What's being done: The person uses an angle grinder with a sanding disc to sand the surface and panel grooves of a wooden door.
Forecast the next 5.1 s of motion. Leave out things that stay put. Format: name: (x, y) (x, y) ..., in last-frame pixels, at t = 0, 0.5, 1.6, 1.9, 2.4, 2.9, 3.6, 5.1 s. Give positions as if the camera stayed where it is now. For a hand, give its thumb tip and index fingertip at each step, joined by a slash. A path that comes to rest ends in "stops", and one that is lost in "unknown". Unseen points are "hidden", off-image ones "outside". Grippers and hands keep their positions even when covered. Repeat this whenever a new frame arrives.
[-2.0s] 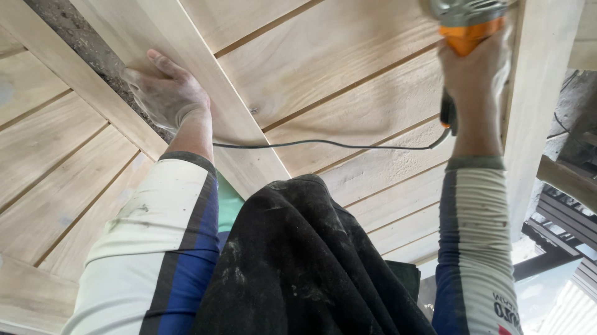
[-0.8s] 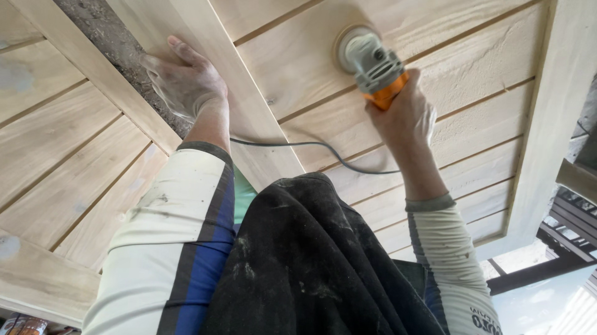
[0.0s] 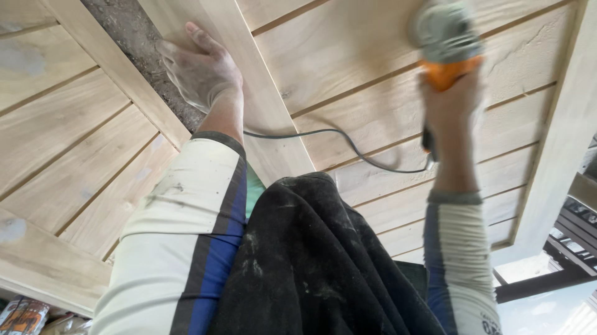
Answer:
orange and grey angle grinder: (450, 56) (323, 112) (493, 54) (535, 42) (435, 75) (446, 69) (473, 49) (405, 70)
left hand: (189, 21)/(171, 42) (181, 21)/(164, 41) (171, 17)/(155, 32) (176, 19)/(154, 36) (176, 17)/(167, 37) (170, 14)/(156, 33) (173, 12)/(159, 31) (177, 15)/(157, 37)
right hand: (423, 77)/(468, 54) (325, 143)/(349, 116) (463, 79)/(510, 58) (500, 64)/(547, 46) (412, 101)/(451, 86) (426, 101)/(465, 83) (441, 73)/(482, 60) (389, 96)/(427, 76)

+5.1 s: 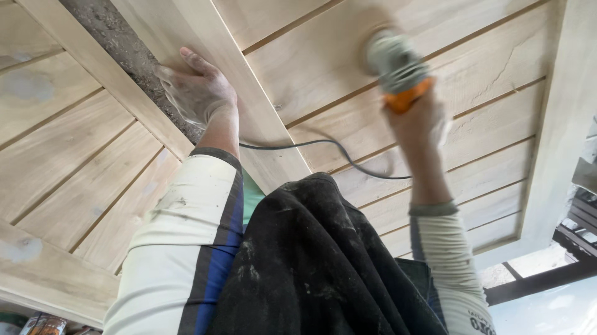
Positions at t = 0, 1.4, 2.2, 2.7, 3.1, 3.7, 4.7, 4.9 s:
orange and grey angle grinder: (401, 77) (362, 61) (476, 111) (493, 79) (511, 46) (516, 26) (317, 78) (309, 78)
left hand: (185, 48)/(169, 68) (183, 36)/(175, 58) (192, 44)/(178, 64) (194, 45)/(180, 66) (191, 43)/(178, 61) (187, 34)/(179, 58) (218, 162)/(212, 167) (251, 135)/(233, 130)
right hand: (388, 104)/(423, 82) (364, 94)/(393, 68) (473, 64)/(513, 49) unknown

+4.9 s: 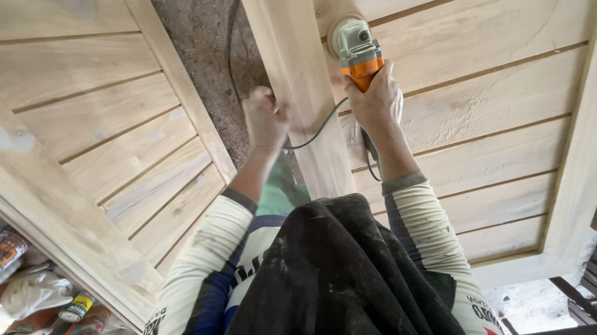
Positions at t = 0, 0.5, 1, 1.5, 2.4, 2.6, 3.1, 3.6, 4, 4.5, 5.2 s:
orange and grey angle grinder: (360, 59) (357, 86) (374, 105) (376, 105) (507, 71) (551, 54) (517, 67) (371, 113) (431, 95) (542, 70) (427, 88)
left hand: (286, 104)/(268, 96) (250, 174)/(248, 153) (240, 77)/(237, 66) (250, 38)/(240, 53) (249, 35)/(243, 53) (252, 39)/(245, 55) (253, 39)/(241, 56) (253, 40)/(248, 59) (249, 41)/(244, 59) stops
right hand: (344, 81)/(373, 72) (345, 110)/(375, 95) (361, 130)/(389, 116) (371, 133)/(396, 114) (485, 94)/(523, 76) (524, 79)/(568, 65) (493, 84)/(525, 72) (378, 140)/(399, 116) (427, 122)/(454, 94) (515, 93)/(561, 72) (419, 115)/(444, 94)

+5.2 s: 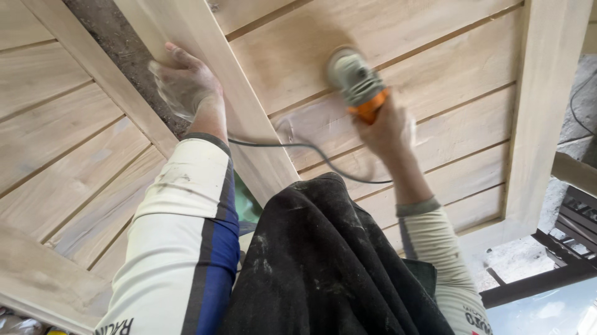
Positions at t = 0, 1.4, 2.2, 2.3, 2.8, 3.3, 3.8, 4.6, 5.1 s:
orange and grey angle grinder: (361, 88) (487, 32) (307, 95) (305, 96) (345, 77) (447, 38) (481, 28) (287, 78) (344, 55)
left hand: (169, 44)/(165, 63) (175, 50)/(169, 69) (181, 49)/(177, 70) (180, 50)/(175, 70) (177, 54)/(176, 74) (178, 52)/(172, 71) (181, 53)/(177, 72) (182, 53)/(178, 73) (178, 55)/(172, 73)
right hand: (356, 116)/(377, 94) (461, 52)/(493, 38) (306, 123)/(328, 102) (301, 124)/(324, 102) (339, 104)/(364, 82) (423, 62)/(463, 41) (457, 44)/(490, 31) (289, 107)/(312, 83) (338, 84)/(364, 61)

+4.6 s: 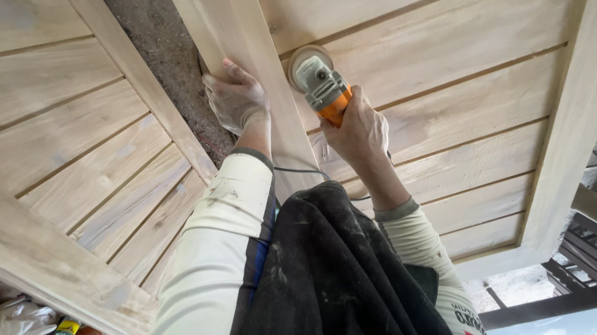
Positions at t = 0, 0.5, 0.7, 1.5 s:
orange and grey angle grinder: (325, 91) (382, 71) (415, 64) (555, 46)
right hand: (323, 119)/(349, 97) (373, 100)/(402, 80) (402, 89)/(434, 70) (526, 54)/(564, 46)

